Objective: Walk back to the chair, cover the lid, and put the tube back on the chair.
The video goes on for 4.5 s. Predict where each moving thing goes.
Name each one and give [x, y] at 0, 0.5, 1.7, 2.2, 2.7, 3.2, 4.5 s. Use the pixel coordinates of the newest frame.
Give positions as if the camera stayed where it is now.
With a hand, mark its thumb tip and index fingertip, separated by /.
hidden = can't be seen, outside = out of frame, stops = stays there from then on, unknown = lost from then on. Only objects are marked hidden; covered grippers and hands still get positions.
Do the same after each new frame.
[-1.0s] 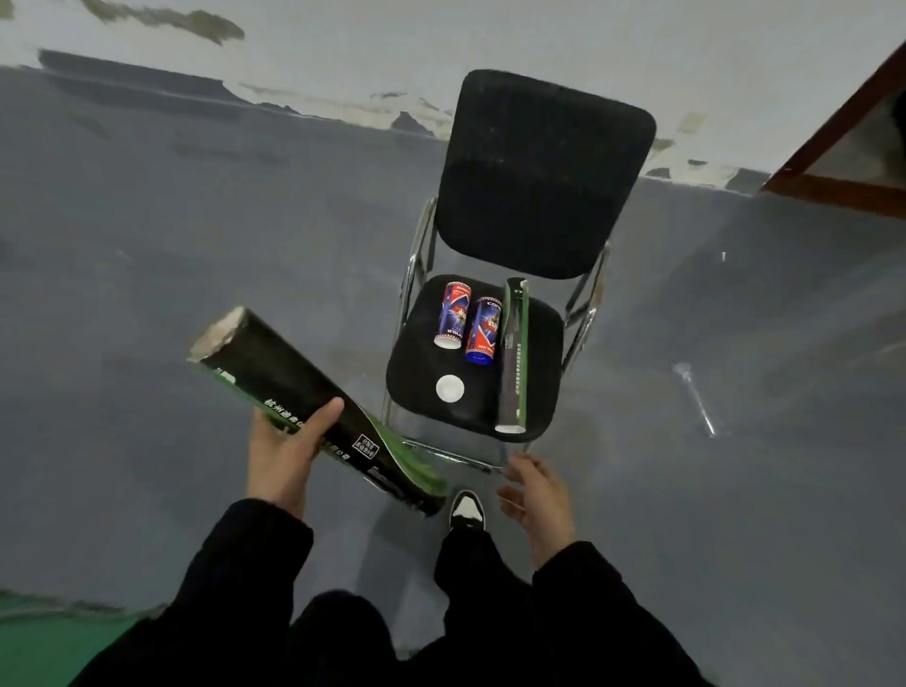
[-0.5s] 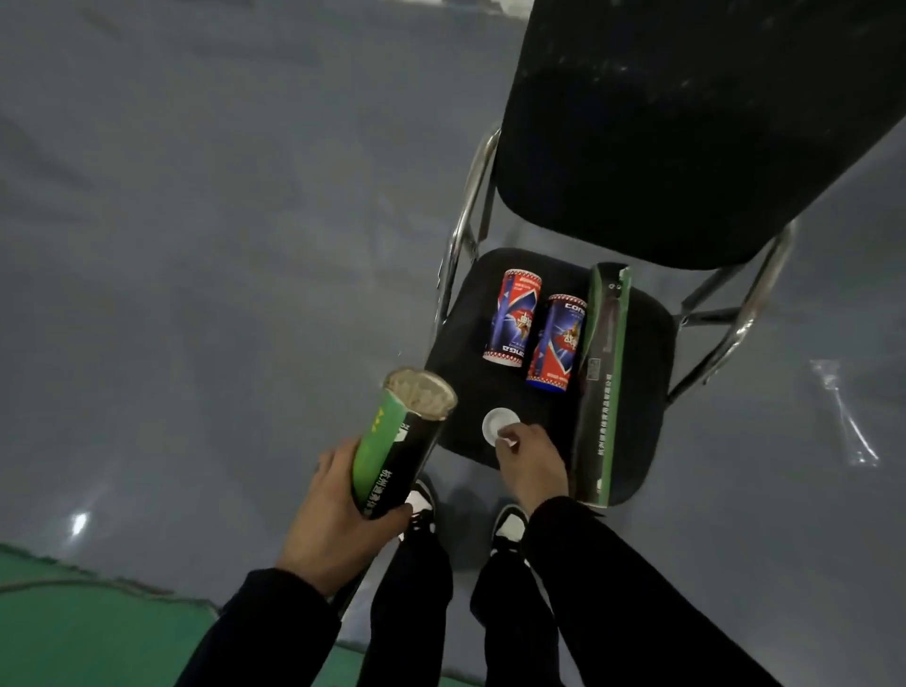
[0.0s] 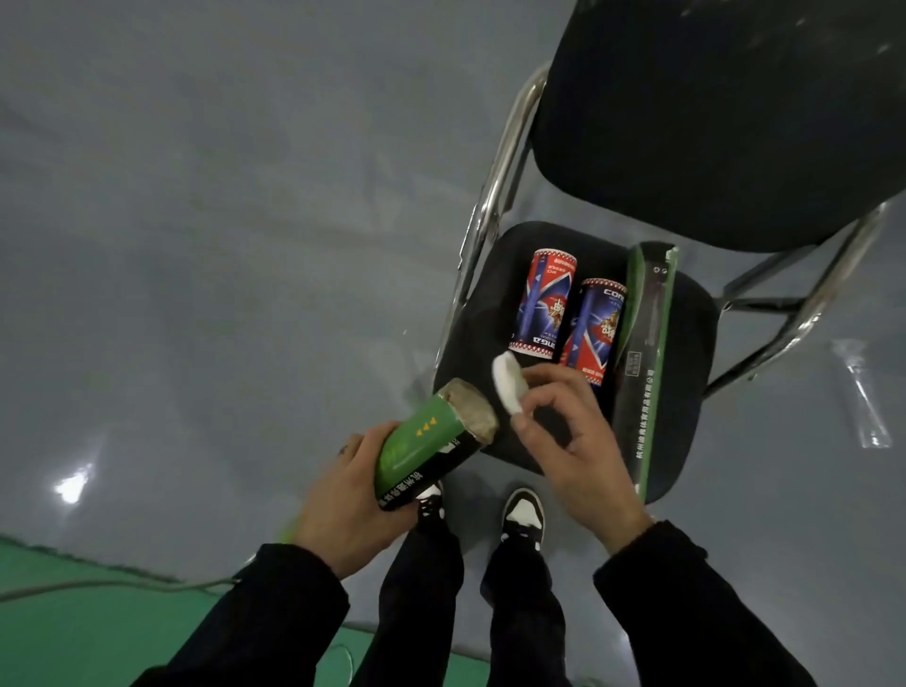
green and black shuttlecock tube: [375, 484] [395, 460] [394, 483] [397, 496] [382, 517] [434, 451] [709, 371]
white round lid: [508, 382] [499, 387] [502, 409] [533, 416] hidden hidden hidden
left hand: [415, 507]/[408, 427] [430, 486]/[433, 408] [433, 515]/[437, 437] [464, 515]/[460, 432] [458, 529]/[455, 450] [474, 505]/[515, 438] [642, 490]/[637, 435]
right hand: [513, 418]/[517, 416] [508, 431]/[506, 431] [504, 443]/[514, 455] [495, 424]/[503, 359] [485, 428]/[474, 401] [544, 525]/[532, 469] [671, 479]/[698, 447]

